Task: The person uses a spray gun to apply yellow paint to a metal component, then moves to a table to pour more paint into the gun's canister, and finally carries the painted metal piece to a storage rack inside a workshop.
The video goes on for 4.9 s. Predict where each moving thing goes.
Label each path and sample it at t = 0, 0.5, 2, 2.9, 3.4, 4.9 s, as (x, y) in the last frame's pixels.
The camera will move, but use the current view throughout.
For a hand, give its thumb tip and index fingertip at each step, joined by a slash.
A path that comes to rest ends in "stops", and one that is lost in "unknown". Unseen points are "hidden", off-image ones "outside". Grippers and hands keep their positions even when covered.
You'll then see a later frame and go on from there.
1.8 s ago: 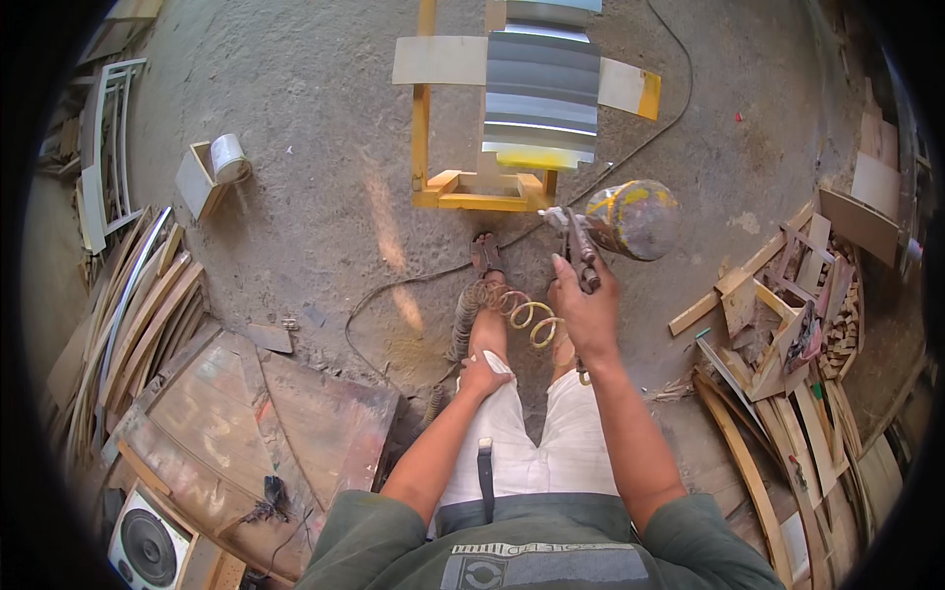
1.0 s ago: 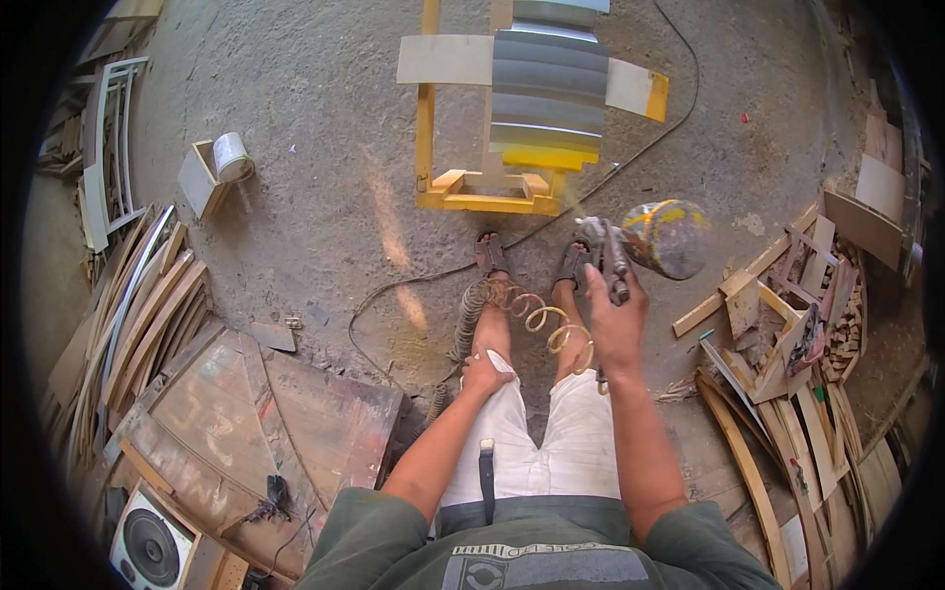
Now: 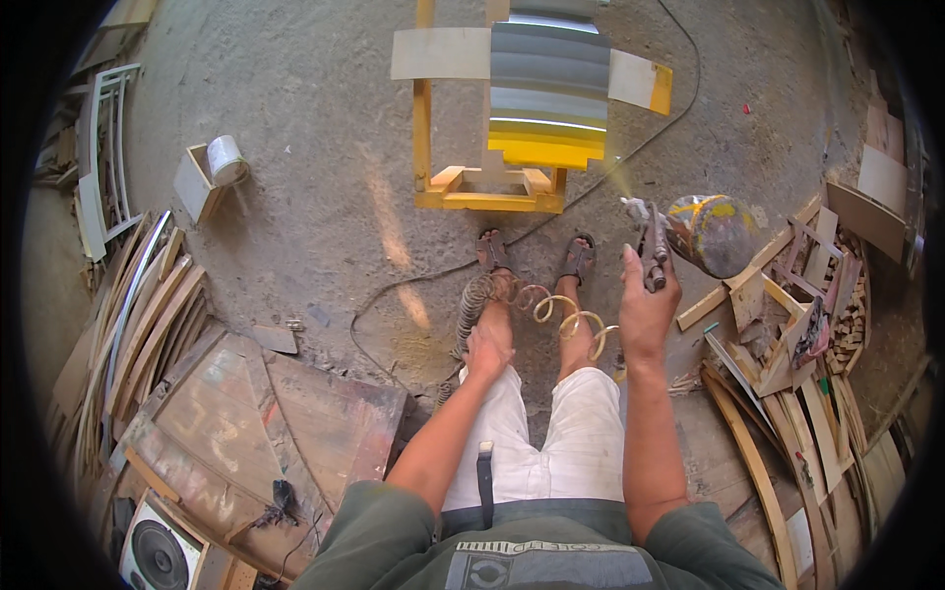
spray gun with metal cup: (664, 239) (596, 221) (677, 185) (717, 146) (630, 66) outside
round spray cup lid: (728, 237) (673, 211) (750, 184) (790, 131) (703, 29) outside
yellow coiled air hose: (546, 308) (531, 311) (537, 307) (532, 310) (559, 269) (554, 223)
left hand: (510, 353)/(480, 321) (511, 299)/(507, 291) (492, 318)/(497, 319) (487, 331)/(497, 331) (491, 321)/(499, 317) (513, 307)/(522, 302)
right hand: (632, 249)/(637, 247) (562, 250)/(576, 229) (644, 194)/(651, 189) (683, 162)/(688, 160) (607, 91)/(605, 83) (675, 1)/(686, 20)

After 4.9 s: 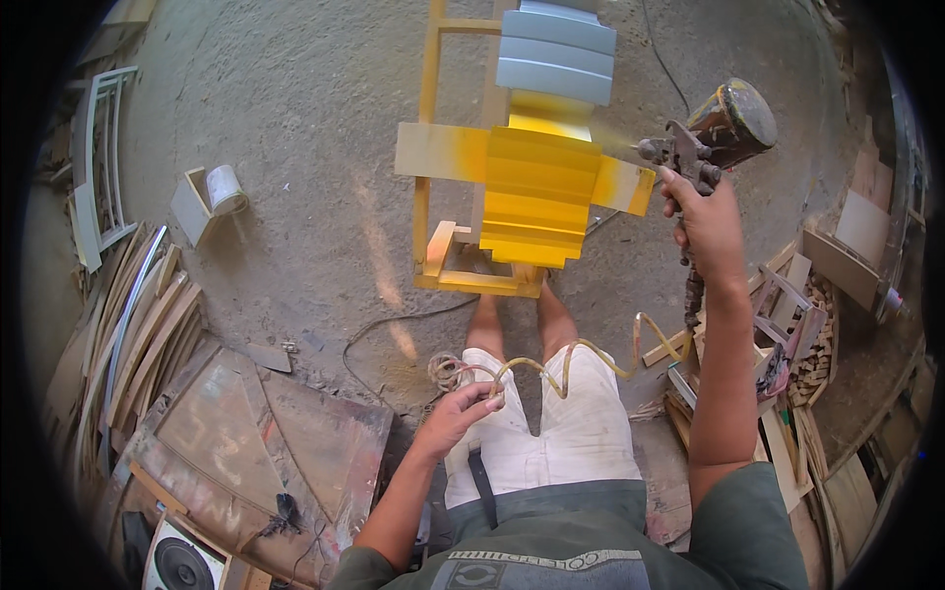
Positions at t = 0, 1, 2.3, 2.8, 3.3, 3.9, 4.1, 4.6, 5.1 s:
spray gun with metal cup: (691, 153) (679, 154) (712, 134) (641, 87) (701, 74) (648, 9) outside (688, 0) outside
round spray cup lid: (753, 114) (749, 127) (783, 122) (724, 59) (770, 58) outside outside outside outside
yellow coiled air hose: (529, 364) (525, 362) (521, 352) (501, 344) (501, 344) (477, 341) (476, 332) (534, 306) (549, 289)
left hand: (496, 403)/(503, 392) (485, 400)/(492, 389) (478, 394)/(488, 385) (461, 392)/(474, 380) (456, 395)/(470, 389) (439, 398)/(456, 387) (437, 396)/(457, 384) (503, 377)/(521, 363) (506, 374)/(522, 363)
right hand: (667, 172)/(673, 185) (647, 174)/(649, 186) (679, 145)/(679, 149) (605, 103)/(610, 102) (670, 81)/(670, 95) (615, 22)/(625, 39) outside/(596, 14) (658, 9)/(667, 26) outside/(627, 2)

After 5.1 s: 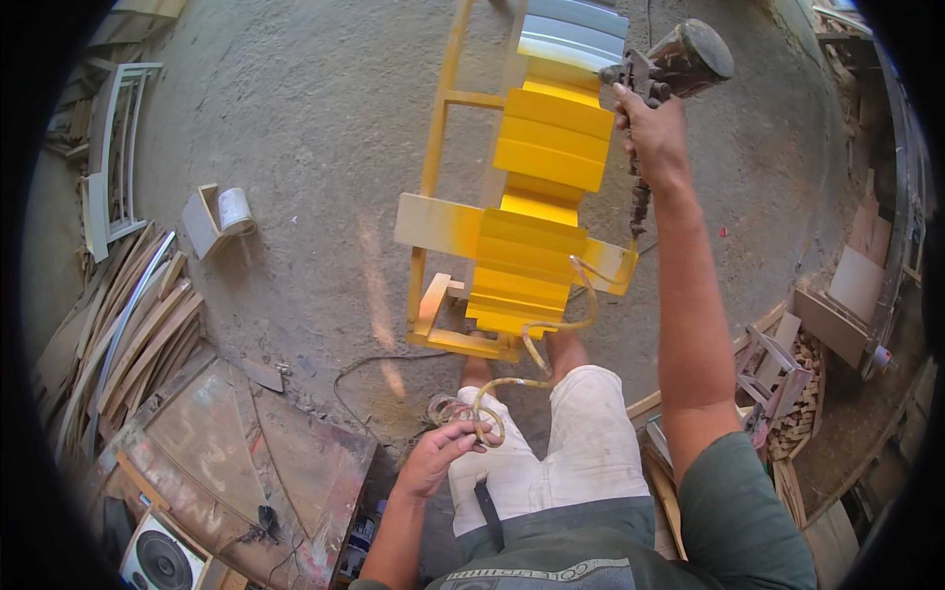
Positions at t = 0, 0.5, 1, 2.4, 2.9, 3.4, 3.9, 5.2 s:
spray gun with metal cup: (647, 78) (692, 84) (638, 38) (711, 37) outside outside outside outside
round spray cup lid: (709, 49) (745, 58) (694, 10) (759, 11) outside outside outside outside
yellow coiled air hose: (509, 382) (525, 384) (520, 382) (583, 405) (605, 395) (648, 401) (704, 404) (784, 266)
left hand: (473, 440)/(488, 429) (483, 440)/(500, 431) (467, 444)/(488, 442) (462, 501)/(519, 490) (481, 512)/(529, 494) (567, 506)/(610, 482) (661, 483)/(691, 459) (759, 385)/(763, 375)
right hand: (616, 89)/(621, 101) (664, 89)/(669, 105) (607, 46)/(609, 67) (684, 36)/(690, 53) outside/(637, 4) outside outside outside

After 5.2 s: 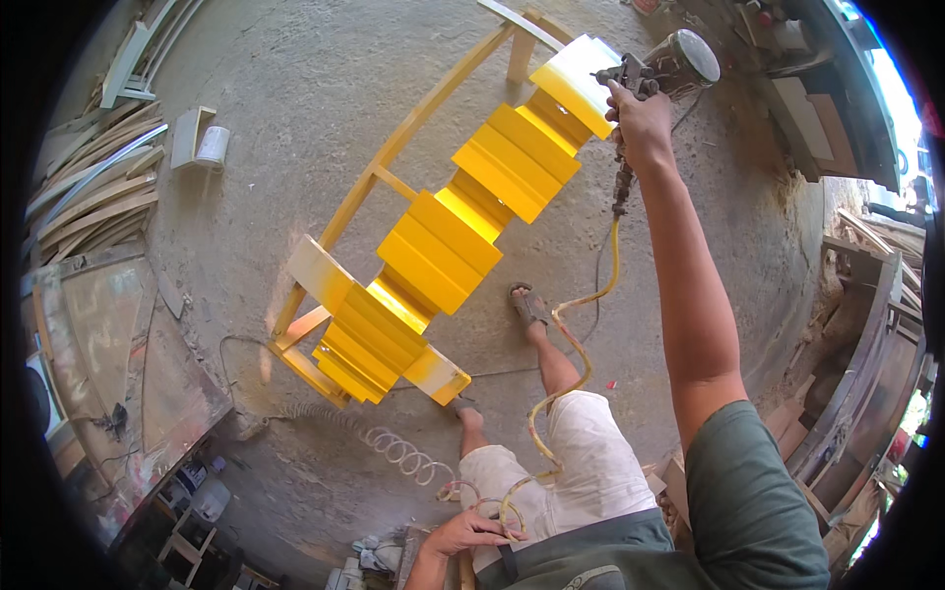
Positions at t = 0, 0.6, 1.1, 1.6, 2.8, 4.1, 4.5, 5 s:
spray gun with metal cup: (641, 78) (668, 108) (674, 85) (680, 92) (695, 197) (797, 472) (774, 499) (771, 476)
round spray cup lid: (698, 56) (722, 89) (725, 68) (731, 75) (749, 168) (805, 473) (774, 504) (771, 478)
yellow coiled air hose: (532, 478) (536, 478) (549, 464) (550, 461) (504, 485) (742, 474) (765, 471) (777, 451)
left hand: (502, 544)/(516, 538) (501, 544)/(518, 534) (508, 537)/(524, 528) (504, 534)/(520, 529) (489, 526)/(498, 521) (665, 384)/(653, 378) (787, 405)/(787, 391) (805, 494)/(814, 491)
right hand: (611, 89)/(615, 102) (644, 110)/(647, 127) (649, 91)/(651, 106) (656, 92)/(657, 108) (672, 208)/(670, 201) (794, 468)/(797, 461) (775, 492)/(772, 491) (772, 471)/(768, 471)

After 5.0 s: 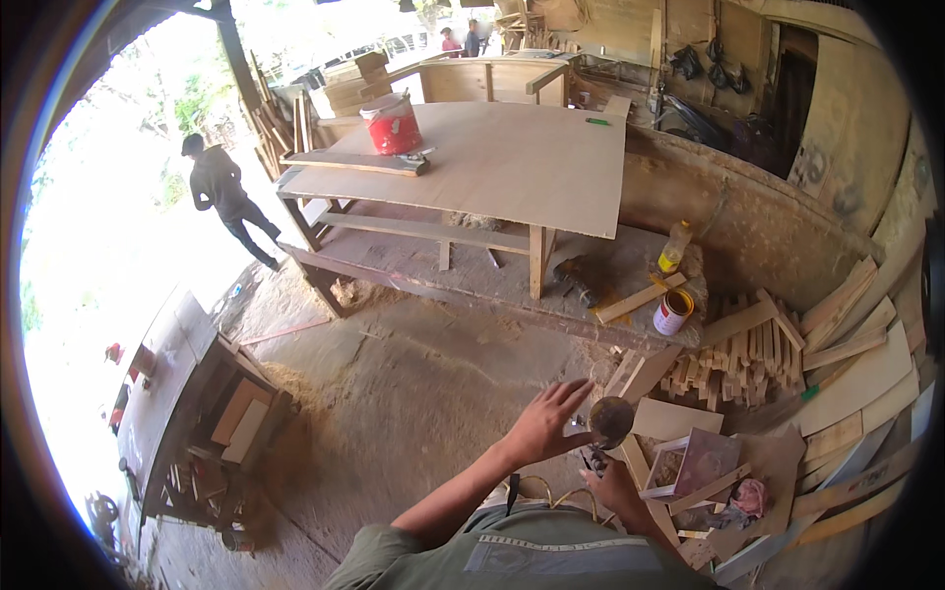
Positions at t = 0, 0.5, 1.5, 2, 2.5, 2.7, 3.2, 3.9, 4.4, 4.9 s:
spray gun with metal cup: (600, 447) (615, 409) (715, 381) (719, 372) (691, 357) (683, 344) (678, 331) (676, 334) (691, 350) (704, 337)
round spray cup lid: (611, 417) (634, 370) (635, 317) (635, 300) hidden hidden hidden hidden hidden hidden
yellow coiled air hose: (549, 490) (577, 429) (655, 399) (664, 396) (645, 403) (646, 394) (645, 383) (643, 386) (643, 396) (662, 413)
open can of yellow paint: (673, 311) (673, 311) (673, 311) (674, 311) (693, 293) (696, 283) (696, 268) (695, 271) (671, 294) (667, 303)
left hand: (596, 435)/(593, 387) (633, 389)/(642, 350) (635, 327)/(627, 296) (677, 331)/(665, 297) (681, 315)/(691, 273) (682, 308)/(703, 268) (683, 295)/(711, 263) (683, 298)/(708, 265) (675, 317)/(664, 281) (661, 332)/(639, 297)
right hand: (584, 475)/(592, 456) (605, 430)/(612, 413) (701, 397)/(706, 386) (706, 386)/(710, 380) (683, 377)/(689, 373) (677, 363)/(682, 357) (672, 349)/(677, 342) (669, 350)/(674, 345) (682, 367)/(685, 359) (691, 363)/(691, 358)

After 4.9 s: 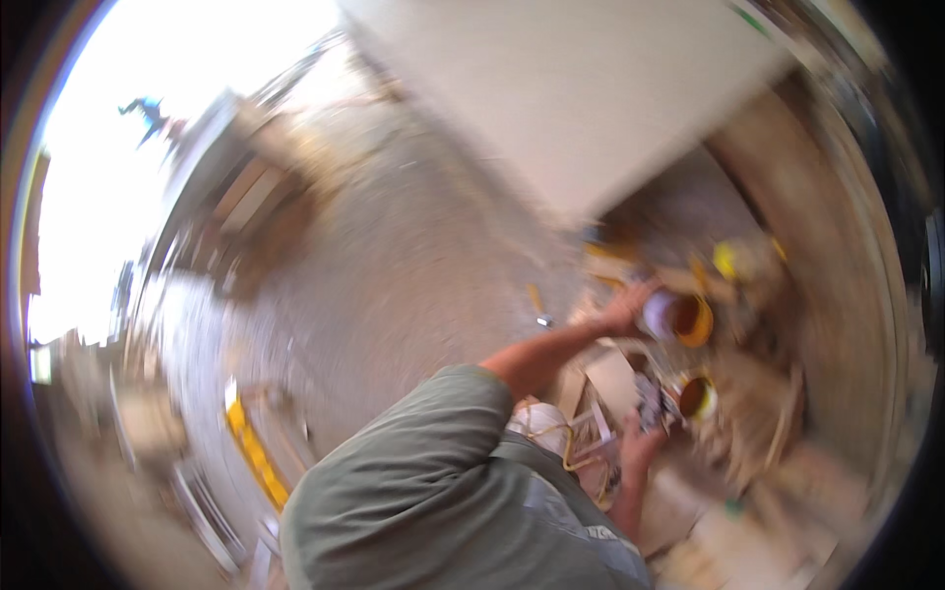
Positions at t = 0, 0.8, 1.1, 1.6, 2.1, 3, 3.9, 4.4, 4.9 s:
spray gun with metal cup: (672, 400) (333, 431) (230, 420) (192, 407) (202, 402) (203, 410) (198, 408) (204, 396) (200, 399)
yellow coiled air hose: (554, 432) (419, 512) (369, 542) (311, 538) (282, 527) (275, 523) stops
left hand: (645, 341)/(655, 280) (432, 506)/(436, 506) (411, 560)/(415, 559) (394, 582)/(397, 577) outside/(367, 589) (354, 588)/(357, 583) stops
right hand: (630, 414)/(640, 404) (355, 467)/(359, 442) (245, 442)/(252, 432) (201, 422)/(206, 420) (210, 416)/(214, 415) (211, 422)/(215, 419) (204, 417)/(207, 415) (213, 407)/(216, 405) (207, 410)/(211, 406)

